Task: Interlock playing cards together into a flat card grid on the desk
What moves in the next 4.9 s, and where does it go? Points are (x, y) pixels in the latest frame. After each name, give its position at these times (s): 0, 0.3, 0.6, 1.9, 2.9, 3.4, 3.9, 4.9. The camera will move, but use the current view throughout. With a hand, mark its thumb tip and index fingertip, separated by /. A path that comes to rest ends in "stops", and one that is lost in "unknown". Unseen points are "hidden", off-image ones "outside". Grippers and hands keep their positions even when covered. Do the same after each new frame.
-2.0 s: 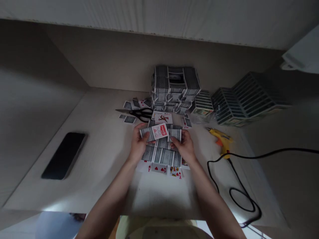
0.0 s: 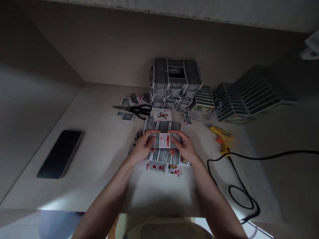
strip of interlocked playing cards: (160, 141) (162, 141) (162, 141) (155, 131) (154, 132) (154, 134) (153, 136) (148, 135)
joker playing card: (162, 115) (162, 115) (162, 115) (164, 116) (176, 131) (176, 134) (177, 136) (171, 135)
left hand: (156, 138)/(160, 133) (159, 139)/(160, 133) (159, 139)/(160, 133) (152, 132)/(146, 125) (150, 132)/(146, 126) (149, 133)/(146, 127) (151, 134)/(146, 128) (148, 133)/(142, 126)
right hand: (170, 138)/(168, 134) (167, 138)/(166, 133) (167, 138)/(166, 133) (166, 115)/(172, 123) (180, 132)/(180, 135) (179, 136)/(178, 139) (180, 138)/(180, 140) (173, 135)/(172, 137)

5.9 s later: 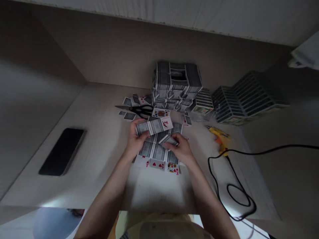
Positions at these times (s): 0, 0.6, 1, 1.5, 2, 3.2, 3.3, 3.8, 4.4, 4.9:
strip of interlocked playing cards: (152, 131) (151, 128) (153, 130) (156, 132) (158, 135) (162, 140) (163, 141) (164, 139) (164, 134) (163, 137)
joker playing card: (170, 130) (168, 126) (170, 128) (171, 131) (171, 135) (170, 141) hidden hidden hidden hidden
folded gray-backed card: (167, 141) (181, 133) (181, 133) (181, 133) (181, 136) (177, 141) (175, 141) (175, 140) hidden hidden
right hand: (164, 145)/(171, 141) (182, 131)/(183, 131) (184, 130)/(184, 130) (184, 131)/(183, 130) (177, 135)/(177, 130) (178, 134)/(171, 134) (177, 135)/(170, 134) (177, 134)/(171, 132) (182, 134)/(178, 140) (172, 139)/(176, 135)

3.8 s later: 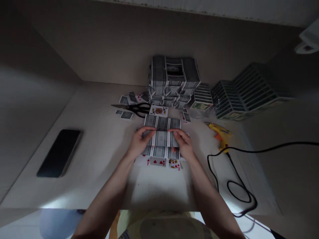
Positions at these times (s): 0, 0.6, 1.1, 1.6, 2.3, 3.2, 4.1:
strip of interlocked playing cards: (161, 138) (161, 133) (160, 136) (162, 129) (173, 132) (180, 139) (184, 152)
flat grid of playing cards: (160, 149) (160, 149) (160, 149) (160, 149) (160, 149) (150, 157) (155, 154)
left hand: (154, 132)/(155, 130) (148, 133)/(151, 128) (155, 136)/(152, 138) (157, 137)/(155, 137) (144, 132)/(138, 127) (130, 166)/(125, 164) (141, 147)/(140, 135)
right hand: (174, 132)/(168, 131) (179, 132)/(176, 138) (169, 137)/(174, 133) (177, 134)/(178, 132) (179, 133)/(179, 133) (184, 139)/(180, 133) (185, 140)/(184, 136)

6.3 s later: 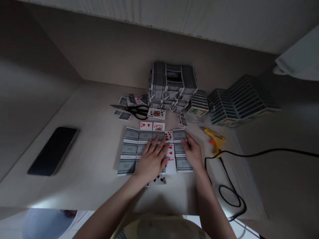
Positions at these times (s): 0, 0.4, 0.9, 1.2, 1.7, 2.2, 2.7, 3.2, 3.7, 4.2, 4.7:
left hand: (168, 159)/(170, 145) (168, 158)/(171, 144) (168, 158)/(171, 146) (169, 158)/(171, 145) (168, 157)/(171, 145) (169, 158)/(170, 146) (169, 158)/(171, 146) (169, 157)/(171, 145) (169, 157)/(171, 145) (170, 157)/(170, 145) (172, 172)/(173, 158)
right hand: (182, 140)/(183, 132) (182, 141)/(181, 132) (182, 141)/(181, 133) (181, 142)/(182, 132) (182, 142)/(184, 132) (182, 142)/(184, 132) (181, 142)/(183, 132) (178, 145)/(183, 132) stops

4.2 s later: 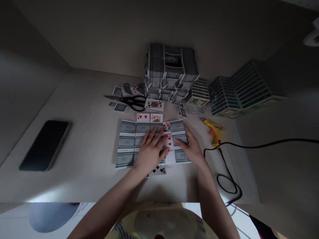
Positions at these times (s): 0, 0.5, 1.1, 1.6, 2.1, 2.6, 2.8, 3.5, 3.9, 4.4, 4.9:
left hand: (169, 150)/(169, 137) (171, 164)/(171, 150) (173, 167)/(172, 152) (173, 166)/(173, 151) (173, 167)/(174, 151) (174, 165)/(174, 151) (173, 165)/(174, 151) (174, 166)/(174, 144) (163, 144)/(162, 131) (163, 144)/(164, 129) (163, 144)/(165, 129)

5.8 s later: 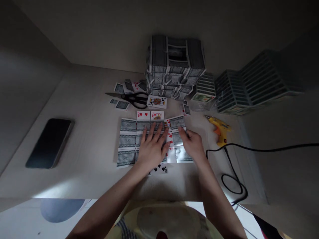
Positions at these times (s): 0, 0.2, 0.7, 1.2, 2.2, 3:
strip of interlocked playing cards: (180, 139) (180, 139) (179, 139) (178, 139) (172, 139) (168, 138)
left hand: (170, 144)/(170, 129) (170, 144)/(169, 129) (169, 143)/(169, 129) (168, 143)/(168, 128) (162, 139)/(163, 126) (162, 140)/(163, 126)
right hand: (180, 128)/(182, 140) (180, 125)/(182, 133) (179, 126)/(179, 130) (178, 126)/(177, 131) (171, 127)/(172, 130) (167, 129)/(167, 130)

